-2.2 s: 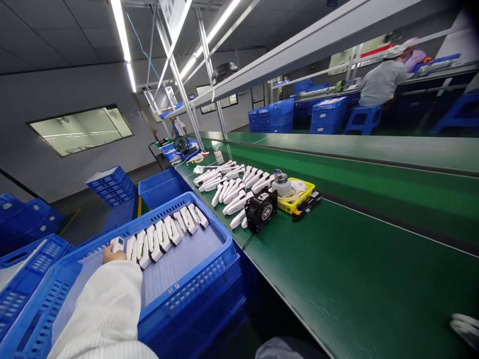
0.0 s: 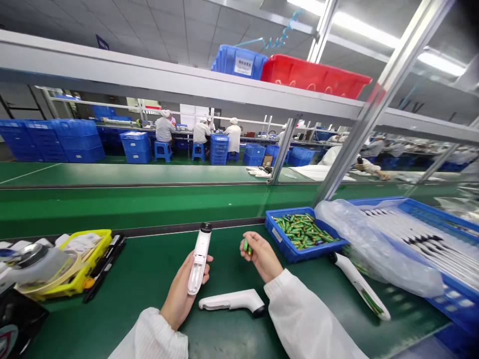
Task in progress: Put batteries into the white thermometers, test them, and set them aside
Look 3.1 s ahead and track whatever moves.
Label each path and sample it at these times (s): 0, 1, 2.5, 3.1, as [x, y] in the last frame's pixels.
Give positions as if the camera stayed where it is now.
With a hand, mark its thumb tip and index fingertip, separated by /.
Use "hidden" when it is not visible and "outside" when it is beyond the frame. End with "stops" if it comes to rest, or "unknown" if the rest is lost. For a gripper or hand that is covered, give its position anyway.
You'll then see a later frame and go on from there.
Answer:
white thermometer: [200, 258] [206, 256] [189, 249] [183, 256]
green batteries: [246, 246] [220, 275] hidden hidden
left hand: [198, 254]/[207, 253] [207, 260]/[197, 241] [189, 258]/[186, 241] [237, 308]/[243, 294]
right hand: [248, 233]/[246, 236] [228, 276]/[217, 265] [284, 229]/[283, 225] [280, 222]/[282, 221]

